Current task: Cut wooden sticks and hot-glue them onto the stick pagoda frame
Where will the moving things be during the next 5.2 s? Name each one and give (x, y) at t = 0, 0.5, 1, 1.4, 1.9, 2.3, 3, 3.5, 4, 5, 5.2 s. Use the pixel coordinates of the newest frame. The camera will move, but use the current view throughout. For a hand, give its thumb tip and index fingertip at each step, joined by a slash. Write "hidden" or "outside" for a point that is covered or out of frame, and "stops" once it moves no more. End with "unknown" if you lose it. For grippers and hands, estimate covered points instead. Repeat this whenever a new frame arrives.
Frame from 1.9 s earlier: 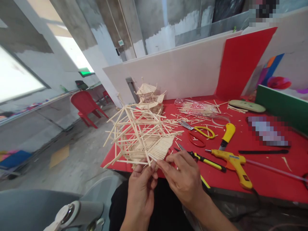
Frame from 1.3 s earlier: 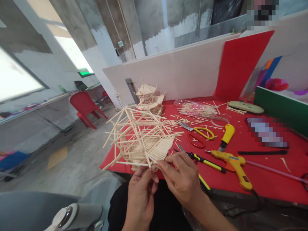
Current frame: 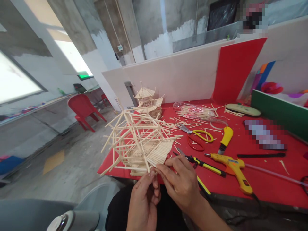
left hand: (155, 171)/(156, 179) (158, 174)/(158, 171) stops

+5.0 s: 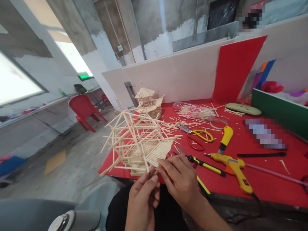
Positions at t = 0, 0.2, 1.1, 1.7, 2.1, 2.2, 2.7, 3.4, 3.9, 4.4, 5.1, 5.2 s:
right hand: (162, 168)/(158, 160) (162, 168)/(158, 160) (161, 168)/(158, 161) (162, 169)/(158, 161) (162, 168)/(158, 161) (162, 168)/(158, 161) (162, 169)/(159, 161) (162, 168)/(158, 169) (164, 169)/(158, 167) stops

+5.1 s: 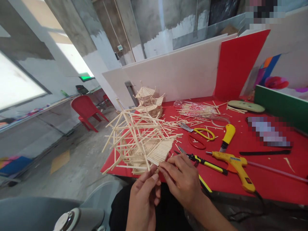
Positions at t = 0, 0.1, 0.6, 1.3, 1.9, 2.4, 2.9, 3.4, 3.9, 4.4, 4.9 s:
left hand: (160, 174)/(159, 168) (160, 174)/(159, 167) (160, 174)/(159, 168) (159, 174)/(159, 167) (159, 174)/(159, 168) (159, 174)/(159, 168) (159, 175)/(159, 168) (170, 181)/(171, 184) (170, 176)/(170, 178) (170, 176)/(172, 191) (177, 183)/(175, 183)
right hand: (164, 168)/(160, 164) (164, 168)/(160, 164) (164, 169)/(159, 164) (164, 168)/(159, 164) (164, 169)/(160, 164) (164, 169)/(160, 165) (165, 169)/(161, 163) (188, 162)/(185, 161) (181, 138)/(181, 138) (179, 143)/(181, 139) (194, 156)/(191, 156)

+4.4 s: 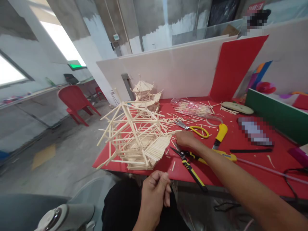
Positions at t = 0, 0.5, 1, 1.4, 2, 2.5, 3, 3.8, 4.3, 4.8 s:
short wooden stick: hidden (187, 148) (162, 173) (153, 161) (151, 161) (161, 159) (157, 162) (159, 163) (157, 165) (155, 164)
left hand: (167, 171)/(168, 185) (175, 178)/(171, 178) (162, 173)/(162, 180) (154, 167)/(154, 173) (152, 166)/(152, 174) (155, 167)/(155, 163) (156, 171)/(154, 164) (155, 174)/(150, 163) (155, 174)/(150, 165) (154, 175)/(150, 166)
right hand: (175, 140)/(176, 136) (191, 152)/(188, 152) (168, 179)/(164, 177) (161, 167)/(158, 164) (159, 166)/(155, 162) (169, 165)/(167, 163) (169, 169)/(167, 168) (170, 171)/(169, 171) (169, 172)/(167, 173) (167, 170)/(165, 169)

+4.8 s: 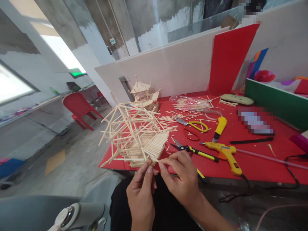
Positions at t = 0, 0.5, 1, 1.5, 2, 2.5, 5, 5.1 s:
short wooden stick: (154, 160) (164, 160) (162, 176) (159, 169) (158, 169) (160, 169) (156, 166) (155, 166)
yellow hot glue gun: (226, 151) (226, 151) (226, 151) (226, 151) (226, 151) (226, 151) (234, 147) (233, 147)
left hand: (153, 169)/(150, 162) (152, 166)/(148, 160) (152, 166)/(148, 161) (152, 166)/(149, 162) (149, 166)/(153, 167) (145, 165)/(145, 171) (161, 171)/(158, 168) (160, 171)/(157, 169)
right hand: (164, 164)/(162, 163) (171, 164)/(169, 165) (157, 164)/(155, 166) (153, 160)/(151, 161) (152, 160)/(150, 162) (155, 160)/(153, 161) (236, 157)/(240, 154) (235, 158)/(239, 154)

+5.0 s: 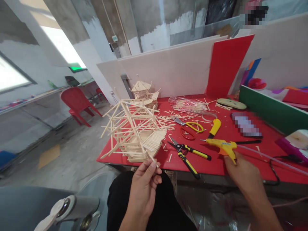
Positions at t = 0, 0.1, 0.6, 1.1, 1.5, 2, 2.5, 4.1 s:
short wooden stick: (153, 159) (152, 159) (148, 156) (149, 154) (149, 153) (147, 154) (157, 160) (166, 169)
black and yellow snips: (182, 151) (182, 151) (182, 151) (182, 151) (182, 151) (182, 151) (182, 151) (182, 178)
left hand: (157, 163)/(154, 161) (157, 163)/(153, 162) (150, 156)/(149, 159) (151, 152)/(149, 158) (149, 151)/(148, 156) (146, 153)/(147, 153) (160, 161)/(159, 167) (173, 175)/(173, 170)
right hand: (226, 156)/(230, 153) (226, 156)/(229, 153) (223, 156)/(229, 151) (223, 156)/(229, 151) (223, 155)/(229, 150) (224, 155)/(229, 150) (223, 156)/(230, 150) (190, 204)/(186, 171)

